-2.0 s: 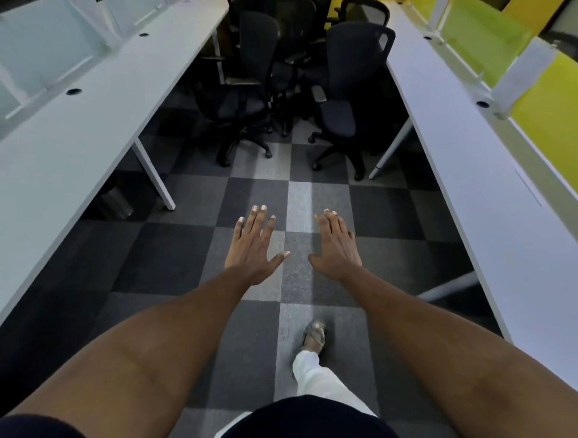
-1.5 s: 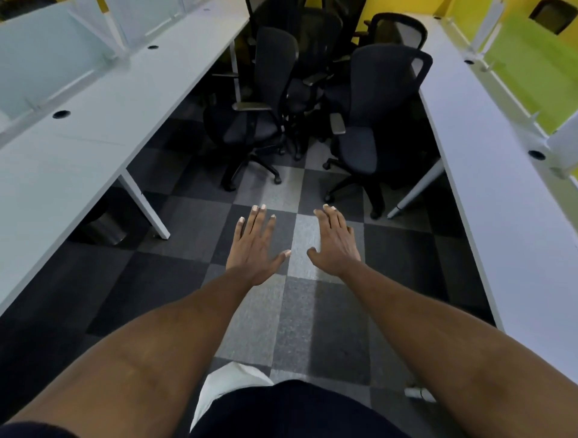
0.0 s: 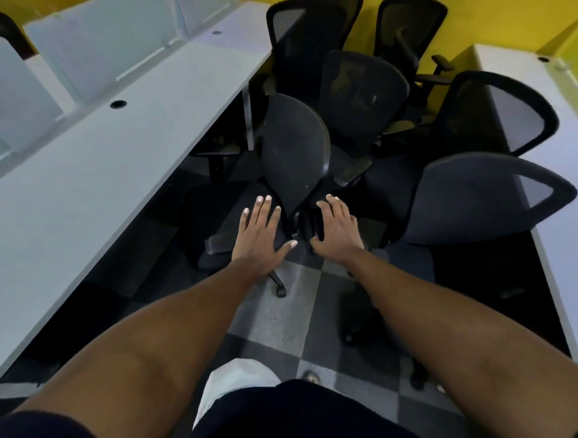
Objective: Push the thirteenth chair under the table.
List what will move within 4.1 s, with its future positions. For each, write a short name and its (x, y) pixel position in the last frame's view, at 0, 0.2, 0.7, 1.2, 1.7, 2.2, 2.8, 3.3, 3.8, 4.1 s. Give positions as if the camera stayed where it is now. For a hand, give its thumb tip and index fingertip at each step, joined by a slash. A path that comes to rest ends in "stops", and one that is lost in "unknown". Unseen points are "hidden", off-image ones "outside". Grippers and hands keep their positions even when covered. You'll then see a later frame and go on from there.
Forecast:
black mesh-back office chair: (266, 194) (266, 194) (266, 194) (282, 200) (272, 205) (264, 216) (251, 224) (249, 232) (246, 261) (261, 269)
left hand: (294, 238)/(273, 205) (288, 203)/(271, 177) (275, 141)/(264, 122) (283, 154)/(273, 135) (301, 177)/(286, 172) (266, 225)/(268, 219) (223, 233)/(230, 226) (199, 249)/(211, 247) (224, 315)/(225, 296) (242, 335)/(243, 317)
right hand: (313, 240)/(321, 205) (309, 205)/(315, 174) (306, 157)/(317, 133) (317, 162)/(329, 156) (307, 183)/(308, 194) (313, 211)/(314, 180) (284, 215)/(276, 210) (273, 242)/(262, 234) (283, 295)/(271, 289) (302, 319)/(293, 317)

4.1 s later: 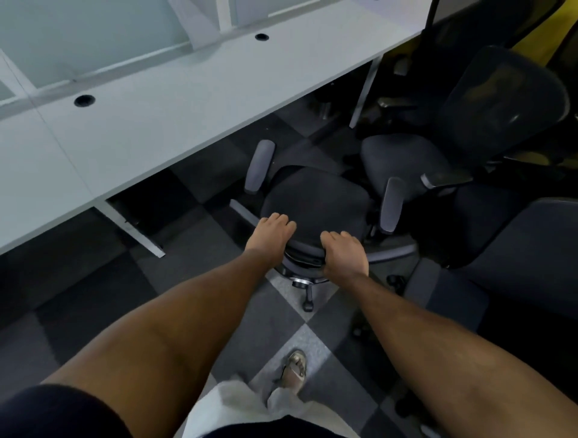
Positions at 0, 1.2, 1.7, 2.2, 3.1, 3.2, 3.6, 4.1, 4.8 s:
black mesh-back office chair: (312, 226) (330, 356) (305, 384) (239, 429) (82, 437) (67, 437) outside outside outside
left hand: (280, 246)/(288, 233) (293, 428)/(304, 419) outside outside outside outside outside outside outside
right hand: (334, 262)/(329, 253) outside outside outside outside outside outside outside outside

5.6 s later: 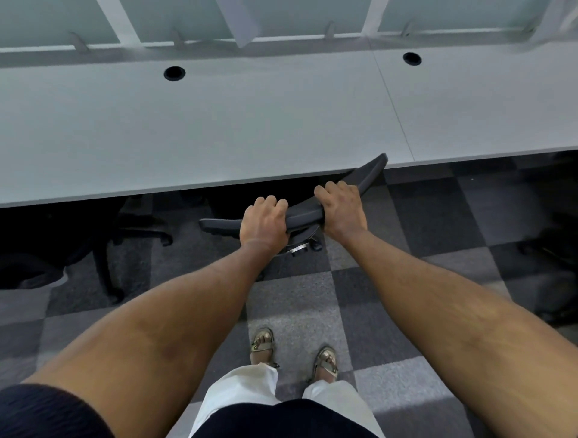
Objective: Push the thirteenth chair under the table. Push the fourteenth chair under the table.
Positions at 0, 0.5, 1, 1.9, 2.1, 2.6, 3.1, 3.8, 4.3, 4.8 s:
black mesh-back office chair: (296, 215) (302, 217) (282, 211) stops
left hand: (285, 229)/(279, 216) (318, 233)/(308, 199) (427, 276)/(435, 221) outside outside outside outside outside outside outside
right hand: (325, 220)/(322, 203) (339, 246)/(346, 201) (434, 294)/(478, 257) outside outside outside outside outside outside outside

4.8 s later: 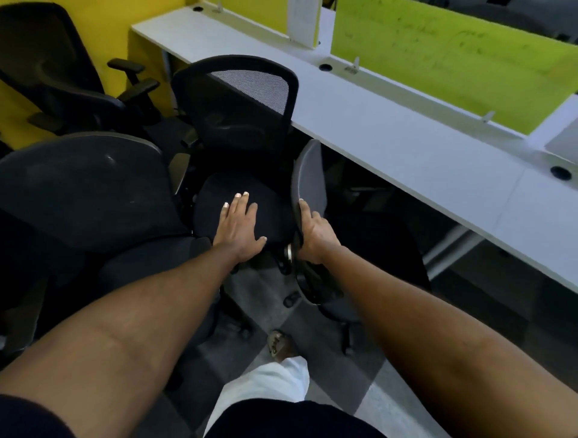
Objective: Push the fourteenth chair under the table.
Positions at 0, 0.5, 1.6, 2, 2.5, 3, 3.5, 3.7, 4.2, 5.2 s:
black mesh-back office chair: (339, 244) (361, 263) (369, 316) (411, 364) outside outside outside outside outside outside
left hand: (267, 239)/(254, 204) (326, 304)/(327, 261) (375, 414)/(383, 387) outside outside outside outside outside outside outside
right hand: (298, 255)/(309, 204) (396, 335)/(397, 321) outside/(438, 430) outside outside outside outside outside outside unknown

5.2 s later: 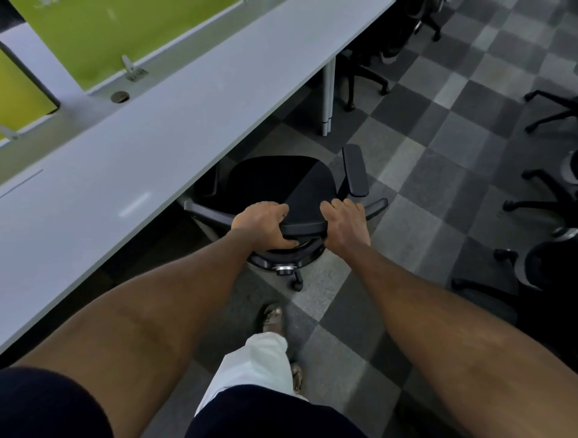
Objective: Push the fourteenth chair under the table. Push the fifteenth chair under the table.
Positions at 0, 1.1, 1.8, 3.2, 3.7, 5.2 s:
black mesh-back office chair: (284, 208) (285, 146) (279, 140) (260, 142) (260, 142) hidden
left hand: (300, 243)/(281, 224) (338, 107)/(317, 99) (329, 74)/(310, 73) (312, 101)/(280, 106) (268, 207)/(233, 233) outside
right hand: (334, 233)/(329, 218) (355, 98)/(347, 86) (334, 70)/(329, 55) (316, 92)/(287, 70) (270, 186)/(229, 173) outside

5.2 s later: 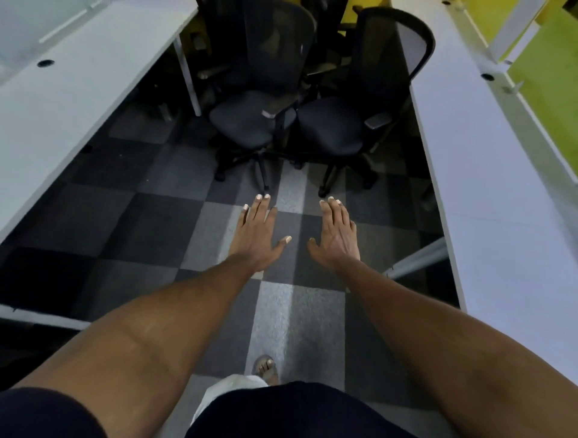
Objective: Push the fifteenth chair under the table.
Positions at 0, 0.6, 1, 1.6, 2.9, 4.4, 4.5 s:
black mesh-back office chair: (264, 95) (264, 95) (264, 95) (264, 95) (266, 109) (252, 121) (250, 121)
left hand: (286, 229)/(270, 199) (295, 127)/(281, 108) (302, 84)/(288, 69) (287, 40)/(276, 29) (288, 19)/(277, 13) (273, 56)/(254, 64) (270, 57)/(251, 65)
right hand: (310, 235)/(326, 198) (316, 134)/(326, 105) (321, 89)/(327, 65) (300, 44)/(306, 24) (301, 12)/(305, 17) (304, 62)/(301, 46) (300, 63)/(297, 47)

